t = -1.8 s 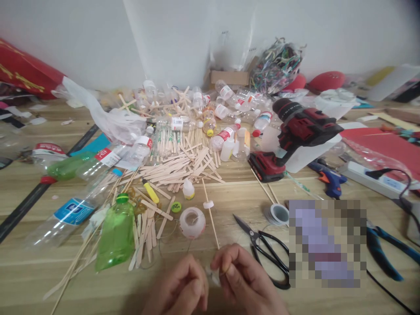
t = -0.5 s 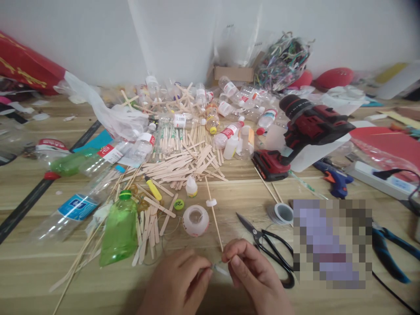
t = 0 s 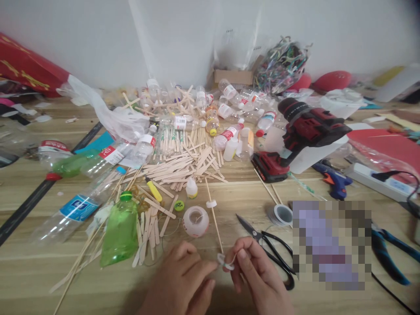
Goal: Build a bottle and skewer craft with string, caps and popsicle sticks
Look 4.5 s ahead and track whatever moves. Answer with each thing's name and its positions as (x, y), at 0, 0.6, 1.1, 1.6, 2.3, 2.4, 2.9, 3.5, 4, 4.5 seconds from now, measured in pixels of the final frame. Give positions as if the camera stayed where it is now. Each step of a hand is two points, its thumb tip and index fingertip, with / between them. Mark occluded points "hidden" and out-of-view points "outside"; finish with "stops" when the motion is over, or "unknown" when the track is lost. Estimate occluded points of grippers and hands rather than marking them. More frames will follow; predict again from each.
white plastic ring with string: (226, 262) (237, 274) (230, 266) stops
small frosted bottle with pink label: (196, 221) (198, 223) (195, 243) (196, 259) (197, 269) (197, 270) (193, 272) (191, 272) (192, 272) (191, 265)
skewer with white cap and popsicle stick propeller: (212, 207) (212, 207) (211, 207) (252, 184) (243, 216) (232, 227) (204, 247) (199, 236) (202, 231) (198, 229)
left hand: (204, 278)/(217, 277) (199, 235)/(194, 207) (201, 253)/(201, 223) (208, 267)/(203, 234) (218, 298)/(211, 237) (220, 303)/(212, 238) (209, 307)/(204, 222) (204, 287)/(185, 203) (206, 281)/(189, 205) (205, 275)/(188, 204)
right hand: (237, 245)/(232, 257) (243, 267)/(248, 289) (201, 190)/(203, 190) (262, 163)/(255, 171) (257, 186)/(244, 191) (243, 197)/(233, 203) (211, 229)/(206, 236) (194, 245)/(195, 225) (195, 246)/(195, 225) (200, 263)/(195, 201)

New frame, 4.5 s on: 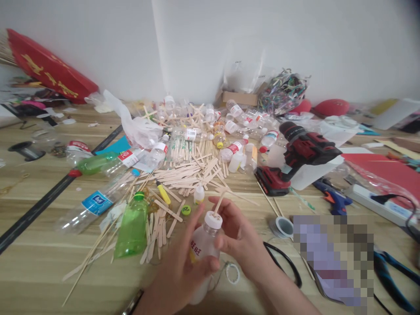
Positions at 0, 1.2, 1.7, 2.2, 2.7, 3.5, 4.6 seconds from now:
small frosted bottle with pink label: (205, 252) (204, 248) (204, 246) (204, 243) (205, 243) (205, 244) (204, 257)
skewer with white cap and popsicle stick propeller: (214, 219) (210, 201) (212, 197) (211, 198) (211, 199) (211, 199) (207, 209)
left hand: (218, 259)/(201, 204) (196, 203)/(218, 234) unknown
right hand: (217, 243)/(209, 201) (208, 184)/(207, 190) (210, 185)/(206, 185) (208, 186)/(204, 186) (209, 187)/(204, 187) (209, 187)/(204, 187) (212, 204)/(203, 197)

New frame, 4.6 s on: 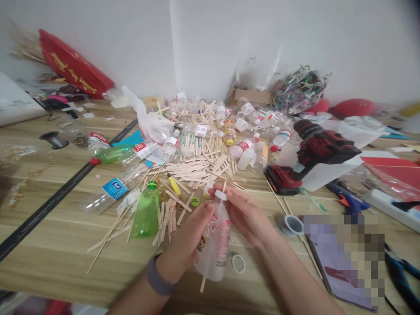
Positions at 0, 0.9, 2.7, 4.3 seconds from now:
small frosted bottle with pink label: (215, 241) (209, 254) (220, 243) (241, 206)
skewer with white cap and popsicle stick propeller: (221, 196) (227, 201) (240, 202) (259, 178)
left hand: (215, 203)/(224, 206) (206, 204)/(234, 247) unknown
right hand: (225, 192)/(215, 187) (236, 201)/(219, 194) (228, 208)/(216, 205) (246, 179)/(235, 182)

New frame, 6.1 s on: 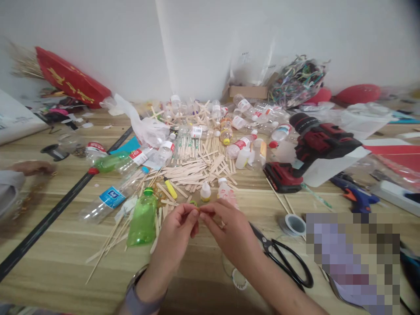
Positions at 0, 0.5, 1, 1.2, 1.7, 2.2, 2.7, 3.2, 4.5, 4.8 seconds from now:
small frosted bottle with pink label: (227, 196) (227, 196) (227, 196) (227, 196) (227, 196) (227, 196) (227, 196) (244, 205) (256, 208) (257, 211)
skewer with white cap and popsicle stick propeller: (224, 185) (224, 185) (224, 185) (224, 185) (224, 185) (224, 185) (224, 185) (236, 205) (246, 207) (245, 209)
yellow rubber band: (199, 211) (213, 249) (233, 285) outside (241, 231) (242, 237) (247, 246) (241, 245) (237, 246) (242, 249)
left hand: (200, 208)/(200, 215) (208, 248)/(210, 259) (224, 281)/(219, 291) (237, 284)/(236, 295) (239, 237)/(237, 236) (232, 232)/(232, 231) (222, 219)/(220, 219) (230, 245)/(240, 243) (223, 248)/(229, 252) unknown
right hand: (204, 214)/(199, 215) (220, 249)/(215, 256) (249, 291)/(253, 301) (248, 309)/outside (247, 226)/(234, 229) (248, 241)/(249, 252) (267, 259)/(258, 262) (244, 249)/(240, 256) (249, 248)/(243, 251) (246, 252)/(239, 260)

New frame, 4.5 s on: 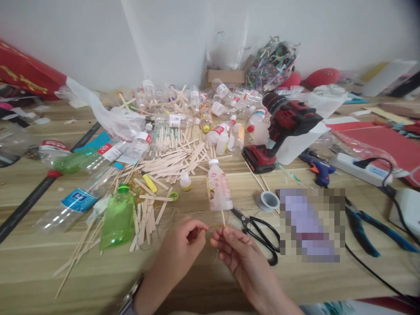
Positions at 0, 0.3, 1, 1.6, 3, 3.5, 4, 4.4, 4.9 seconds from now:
small frosted bottle with pink label: (219, 188) (215, 190) (210, 196) (207, 202) (215, 197) (216, 200) (210, 197) (203, 199) (201, 203)
skewer with white cap and popsicle stick propeller: (219, 190) (215, 192) (210, 198) (207, 204) (217, 199) (216, 202) (209, 199) (203, 201) (202, 205)
yellow rubber band: (215, 229) (218, 231) (216, 244) (217, 254) (211, 242) (208, 230) (214, 238) (217, 244) (221, 244)
right hand: (224, 229)/(220, 233) (220, 234)/(216, 242) (212, 242)/(206, 261) (216, 248)/(214, 251) (206, 226)/(207, 241) (207, 234)/(211, 246) (213, 236)/(213, 253) (215, 239)/(211, 240) (230, 248)/(231, 257)

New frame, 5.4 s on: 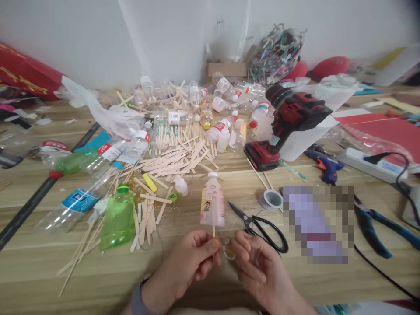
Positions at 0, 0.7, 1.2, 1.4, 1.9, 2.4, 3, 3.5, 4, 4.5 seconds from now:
small frosted bottle with pink label: (213, 203) (217, 208) (222, 201) (223, 202) (220, 209) (231, 215) (211, 203) (220, 208) (218, 208) (235, 204)
skewer with white cap and popsicle stick propeller: (213, 205) (217, 210) (223, 203) (223, 204) (220, 209) (232, 213) (213, 206) (221, 208) (220, 208) (235, 207)
yellow rubber band: (223, 245) (215, 253) (216, 238) (217, 236) (217, 246) (224, 254) (223, 245) (225, 245) (219, 247) (221, 236)
left hand: (224, 238)/(216, 251) (217, 236)/(215, 258) (200, 258)/(201, 252) (193, 239)/(201, 239) (212, 250)/(211, 260) (233, 259)/(232, 273) (230, 249)/(222, 253) (223, 239)/(218, 252) (222, 237)/(221, 250) (215, 244)/(215, 259)
right hand: (242, 241)/(246, 252) (209, 257)/(207, 257) (209, 238)/(211, 250) (208, 242)/(211, 251) (211, 249)/(212, 258) (222, 258)/(214, 257) (227, 249)/(228, 260) (239, 246)/(238, 259) (215, 261)/(215, 267) (211, 238)/(214, 252)

